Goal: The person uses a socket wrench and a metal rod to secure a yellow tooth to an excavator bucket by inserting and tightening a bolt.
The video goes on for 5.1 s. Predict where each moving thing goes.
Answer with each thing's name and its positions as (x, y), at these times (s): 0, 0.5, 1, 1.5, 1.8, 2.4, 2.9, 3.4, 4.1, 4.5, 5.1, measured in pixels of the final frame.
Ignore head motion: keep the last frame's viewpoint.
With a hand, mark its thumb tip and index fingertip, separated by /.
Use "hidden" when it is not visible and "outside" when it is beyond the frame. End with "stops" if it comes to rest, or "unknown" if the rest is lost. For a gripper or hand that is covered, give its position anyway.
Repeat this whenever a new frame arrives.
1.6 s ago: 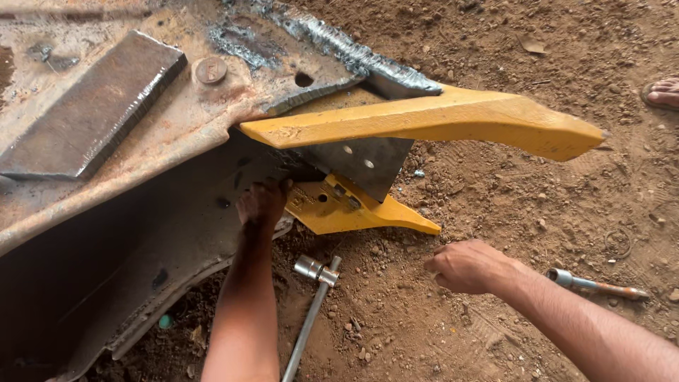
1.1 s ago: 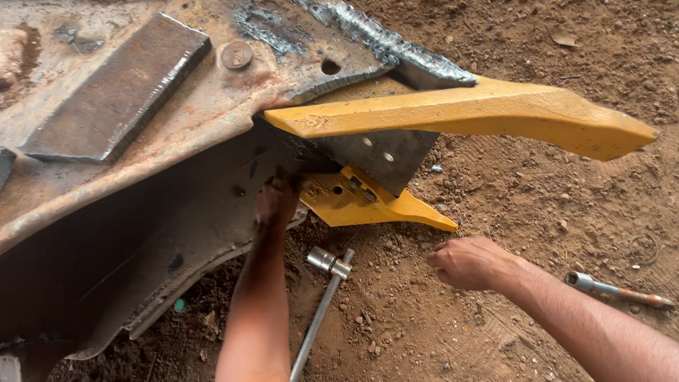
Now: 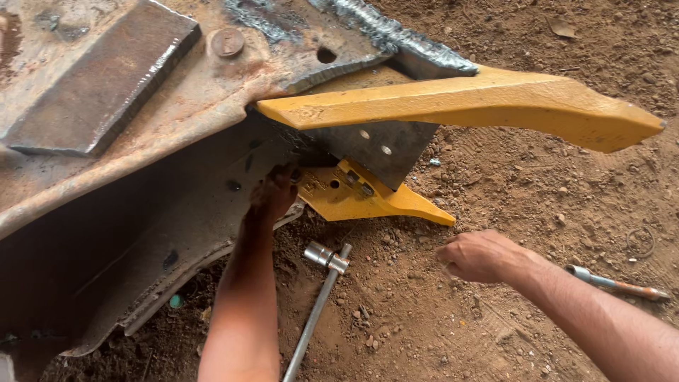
left hand: (301, 176)/(299, 164) (298, 176)/(292, 161) (298, 178)/(299, 156) (301, 171)/(297, 161) (306, 172)/(288, 163) (298, 180)/(299, 162) (303, 167)/(298, 170) (306, 173)/(298, 179) (302, 180)/(292, 159) (309, 172)/(290, 161) (303, 174)/(301, 161)

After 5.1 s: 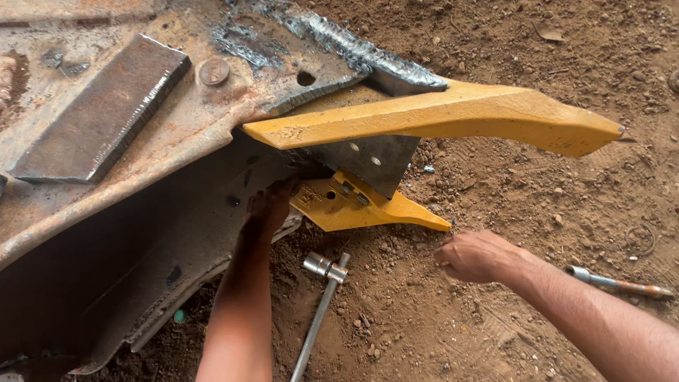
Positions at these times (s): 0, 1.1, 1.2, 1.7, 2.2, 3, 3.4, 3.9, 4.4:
left hand: (294, 186)/(293, 174) (305, 197)/(289, 190) (307, 194)/(289, 197) (230, 263)/(213, 259) (232, 284)/(210, 264) (230, 280)/(211, 271) (233, 282)/(213, 263) (242, 278)/(217, 252) (219, 318)/(195, 301)
right hand: (445, 263)/(455, 268) (459, 261)/(463, 265) (453, 259)/(454, 262) (414, 248)/(406, 229) (457, 214)/(452, 200) (438, 225)/(427, 206) (446, 223)/(436, 210) (422, 174)/(402, 170) (418, 100)/(400, 96)

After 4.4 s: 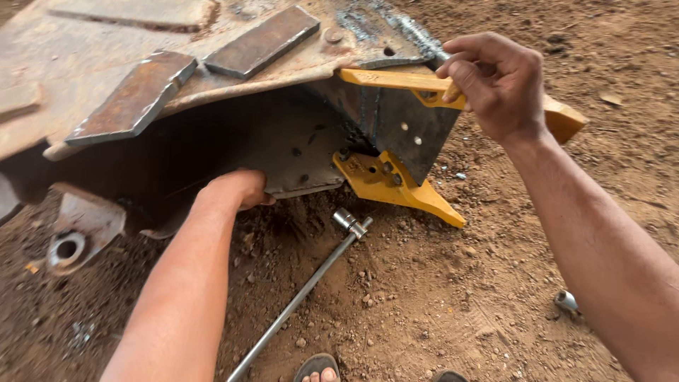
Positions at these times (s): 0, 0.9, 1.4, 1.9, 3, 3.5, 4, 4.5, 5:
left hand: (270, 205)/(257, 191) (295, 192)/(283, 184) (330, 172)/(328, 162) (350, 151)/(353, 150) (352, 158)/(353, 155) (348, 155)/(348, 147) (349, 155)/(350, 145) (350, 154)/(356, 141) (347, 158)/(346, 148)
right hand: (458, 59)/(448, 54) (487, 45)/(488, 13) (439, 36)/(441, 3) (449, 48)/(433, 14) (438, 39)/(428, 18) (424, 40)/(423, 34) (419, 38)/(421, 40) stops

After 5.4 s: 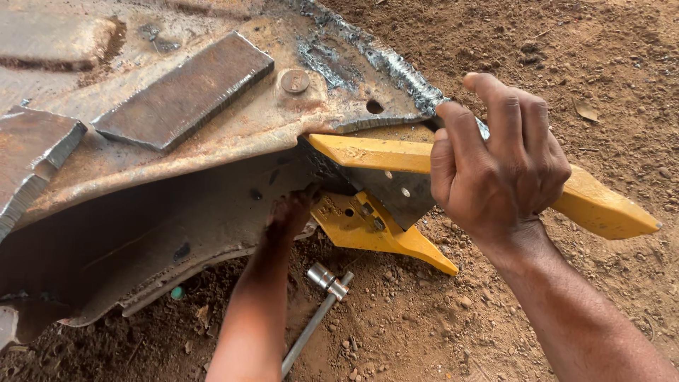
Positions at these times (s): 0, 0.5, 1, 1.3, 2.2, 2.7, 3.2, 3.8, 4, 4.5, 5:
left hand: (321, 196)/(320, 183) (326, 192)/(319, 186) (324, 200)/(315, 194) (317, 208)/(308, 203) (311, 203)/(314, 184) (324, 196)/(320, 186) (321, 202)/(317, 191) (317, 202)/(304, 194) (317, 202)/(313, 184) (320, 195)/(317, 182) (315, 207)/(314, 195)
right hand: (450, 120)/(451, 119) (449, 122)/(451, 118) (450, 123)/(456, 121) (442, 138)/(445, 131) (453, 126)/(454, 119) (443, 127)/(445, 116) (446, 124)/(448, 117) (443, 129)/(447, 123) stops

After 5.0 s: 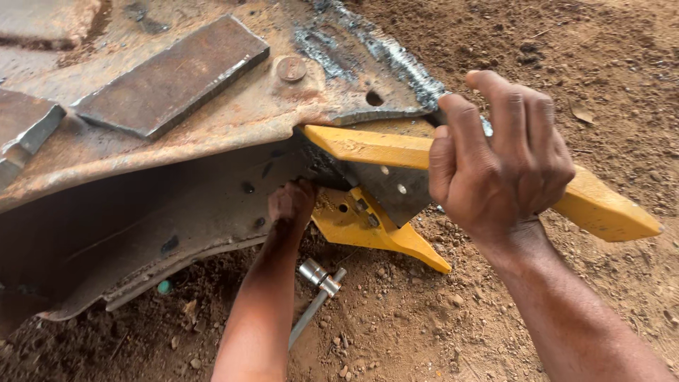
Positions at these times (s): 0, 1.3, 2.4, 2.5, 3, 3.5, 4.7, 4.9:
left hand: (312, 194)/(311, 182) (313, 181)/(303, 180) (315, 174)/(296, 187) (313, 171)/(294, 183) (290, 212)/(285, 203) (225, 248)/(222, 233) (107, 158)/(127, 131) (114, 147)/(114, 107)
right hand: (451, 112)/(455, 104) (457, 106)/(459, 99) (459, 113)/(463, 100) (461, 113)/(466, 99) (486, 119)/(500, 86) (387, 277)/(375, 235) (423, 269)/(415, 250) (423, 268)/(417, 246)

